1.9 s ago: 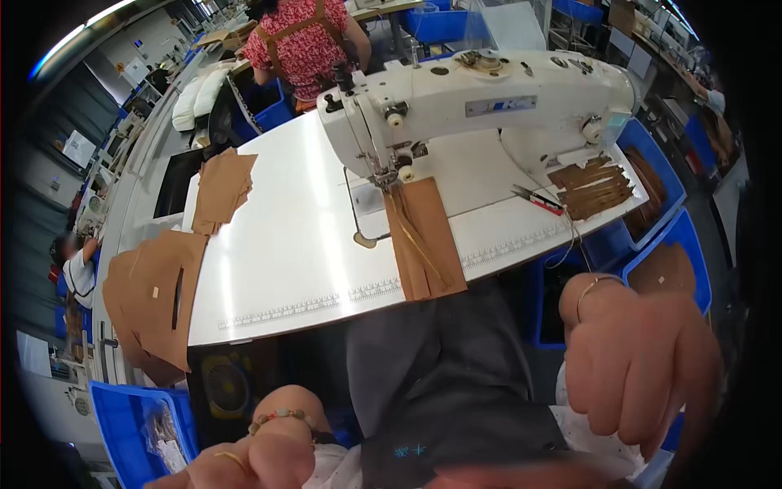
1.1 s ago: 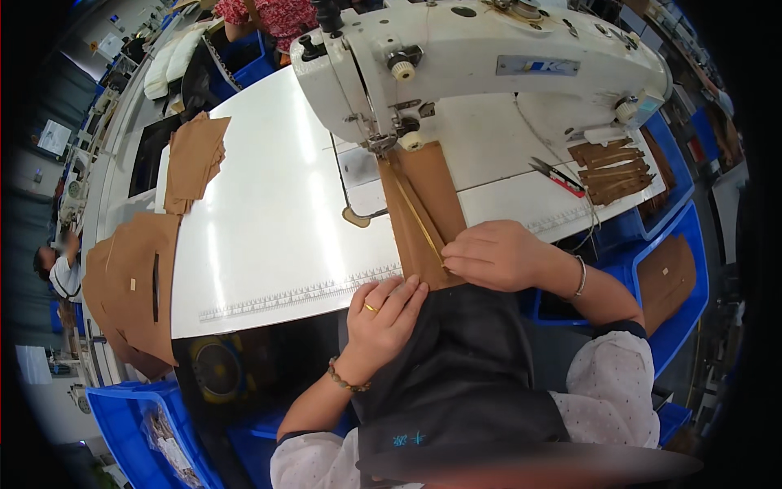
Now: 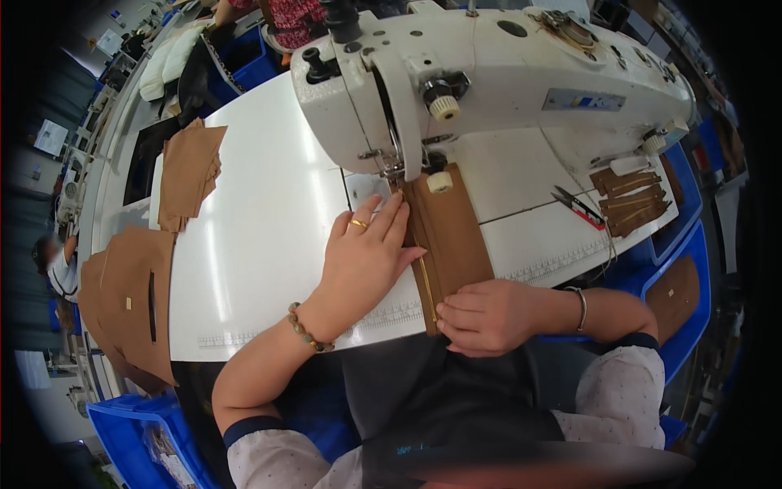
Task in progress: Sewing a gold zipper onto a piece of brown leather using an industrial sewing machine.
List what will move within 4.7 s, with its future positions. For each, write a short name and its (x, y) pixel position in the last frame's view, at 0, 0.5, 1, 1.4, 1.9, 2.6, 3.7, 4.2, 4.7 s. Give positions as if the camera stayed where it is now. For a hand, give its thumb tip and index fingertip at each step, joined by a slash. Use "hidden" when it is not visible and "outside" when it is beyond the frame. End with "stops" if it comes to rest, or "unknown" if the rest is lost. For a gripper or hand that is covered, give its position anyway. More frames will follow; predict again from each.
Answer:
gold zipper with brown fabric lining: (442, 251) (444, 265) (448, 268) (446, 267) (442, 264) (438, 261) (476, 296) stops
brown leather panel with slot: (133, 303) (133, 303) (133, 303) (133, 303) (133, 303) (138, 301) (383, 308) (395, 302) (398, 298)
left hand: (411, 248)/(401, 205) (421, 271)/(402, 222) (304, 436)/(303, 386) unknown
right hand: (452, 343)/(453, 326) (425, 248)/(422, 213) (426, 265)/(424, 219) (422, 264)/(416, 214) (422, 263)/(414, 210) (429, 259)/(411, 201) (428, 252)/(406, 211) (427, 259)/(407, 207) (433, 252)/(409, 209)

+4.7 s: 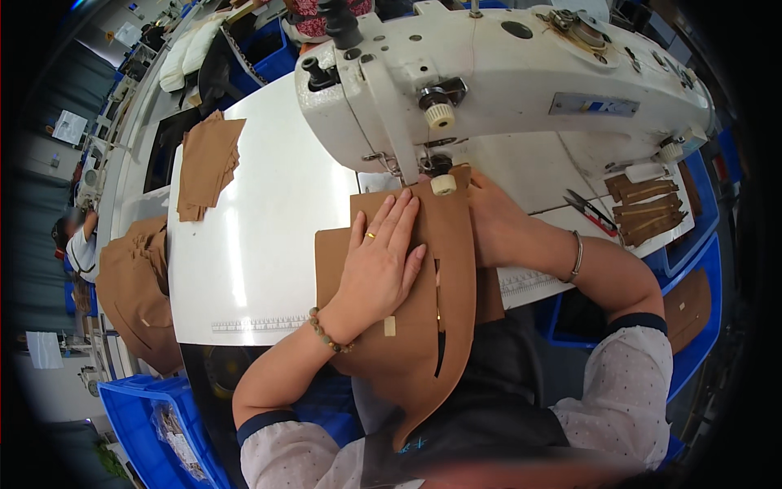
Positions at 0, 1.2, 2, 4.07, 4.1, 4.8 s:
gold zipper with brown fabric lining: (487, 293) (429, 264) (433, 257) (435, 266) (434, 266) (433, 258)
brown leather panel with slot: (403, 293) (396, 270) (387, 258) stops
left hand: (421, 251)/(410, 200) (389, 179)/(382, 167) (410, 240)/(410, 199) (419, 250)/(408, 199) (418, 250)/(409, 200) (414, 244)/(412, 200)
right hand: (443, 249)/(421, 206) (454, 247)/(435, 211) (456, 261)/(426, 213) (467, 252)/(444, 219) stops

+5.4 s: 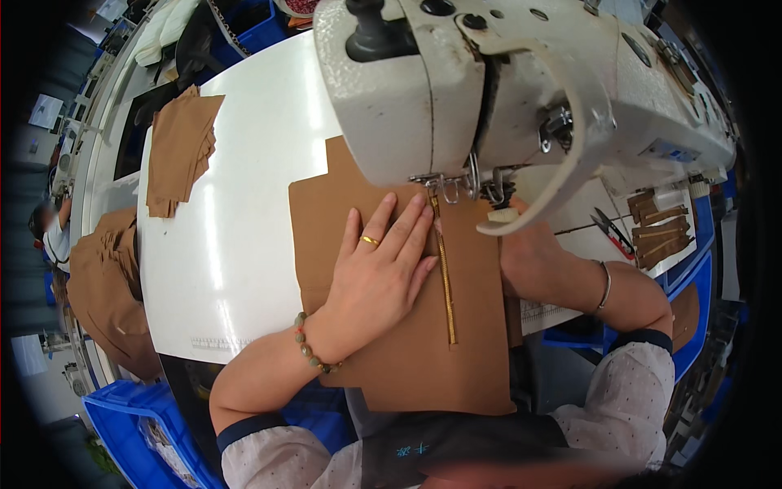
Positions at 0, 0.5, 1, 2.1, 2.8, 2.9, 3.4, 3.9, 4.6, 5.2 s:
gold zipper with brown fabric lining: (445, 274) (445, 274) (445, 273) (446, 278) (446, 270) (443, 264) (458, 302) (460, 296) (442, 264) (442, 265)
left hand: (425, 260)/(427, 209) (423, 257)/(427, 209) (423, 256)/(426, 209) (421, 253)/(415, 214) (452, 354)/(437, 285) (451, 378)/(451, 326) (384, 346)/(388, 315) (386, 354)/(394, 322) (429, 376)/(452, 341) (438, 379)/(454, 342)
right hand: (480, 265)/(453, 229) (482, 263)/(454, 222) (459, 253)/(468, 222) (450, 273)/(449, 224) (459, 269)/(447, 212) (473, 272)/(462, 220) (470, 348)/(474, 336) (468, 348)/(463, 340) (485, 354)/(464, 345) (486, 355)/(467, 349)

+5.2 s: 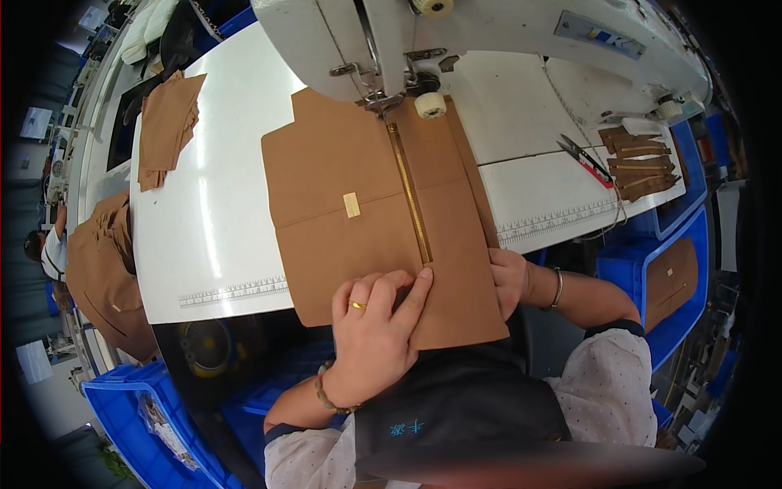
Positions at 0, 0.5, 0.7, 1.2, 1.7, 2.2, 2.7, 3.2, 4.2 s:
gold zipper with brown fabric lining: (412, 202) (411, 201) (413, 200) (412, 200) (411, 207) (413, 206) (411, 195) (410, 193) (411, 184)
left hand: (416, 318)/(427, 273) (412, 316)/(426, 272) (438, 334)/(424, 276) (439, 330)/(422, 275) (380, 163)/(347, 104) (407, 203)/(385, 141) stops
right hand: (468, 296)/(444, 285) (471, 298)/(442, 288) (484, 297)/(473, 288) (427, 230)/(401, 162) (430, 240)/(403, 166) (430, 239)/(402, 166) (423, 225)/(409, 152) (424, 223)/(411, 149) unknown

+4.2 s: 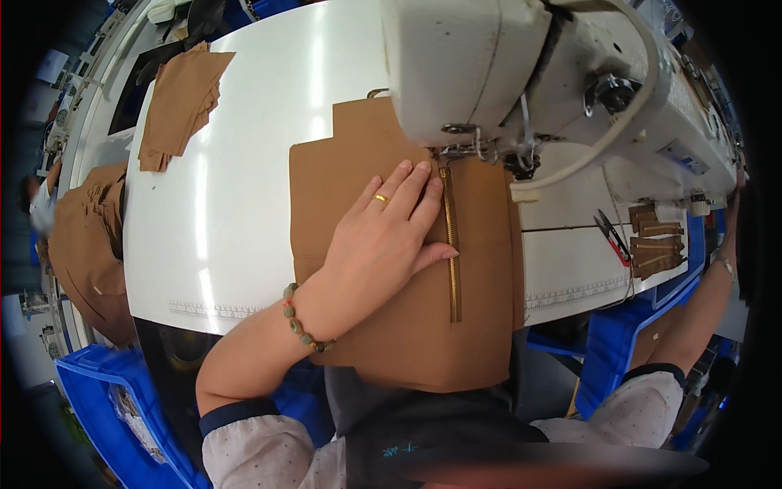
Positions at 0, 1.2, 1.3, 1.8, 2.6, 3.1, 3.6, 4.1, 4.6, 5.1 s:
gold zipper with brown fabric lining: (452, 238) (452, 238) (452, 238) (452, 238) (452, 238) (452, 238) (449, 253) (449, 251) (450, 246) (449, 254)

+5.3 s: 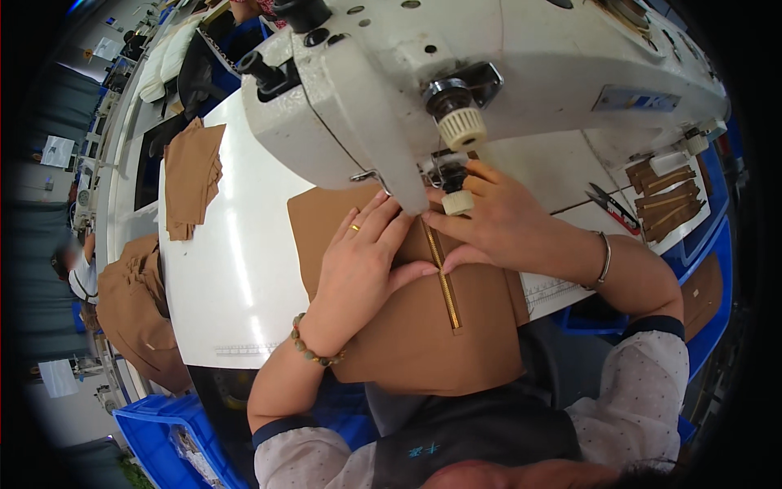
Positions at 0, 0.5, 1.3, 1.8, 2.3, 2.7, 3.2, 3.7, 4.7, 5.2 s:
gold zipper with brown fabric lining: (441, 269) (441, 263) (438, 257) (435, 251) (435, 248) (434, 245) (463, 291) (453, 282) (436, 246) (435, 247)
brown leather panel with slot: (404, 276) (404, 272) (402, 266) (400, 262) (401, 262) (398, 257) (389, 257) (388, 258) (402, 261) (403, 262)
left hand: (428, 268)/(409, 205) (430, 263)/(407, 200) (427, 254)/(401, 196) (423, 248)/(397, 192) (424, 248)/(400, 190) (435, 302)/(409, 229) (391, 319)/(396, 294) (385, 323)/(392, 289) (426, 356)/(450, 314) (460, 372)/(448, 318)
right hand: (450, 271)/(437, 220) (448, 266)/(434, 215) (444, 259)/(435, 211) (444, 254)/(441, 209) (444, 237)/(444, 192) (459, 239)/(471, 203) (490, 305)/(495, 295) (469, 327)/(461, 313) (479, 341)/(459, 332) (500, 350)/(474, 340)

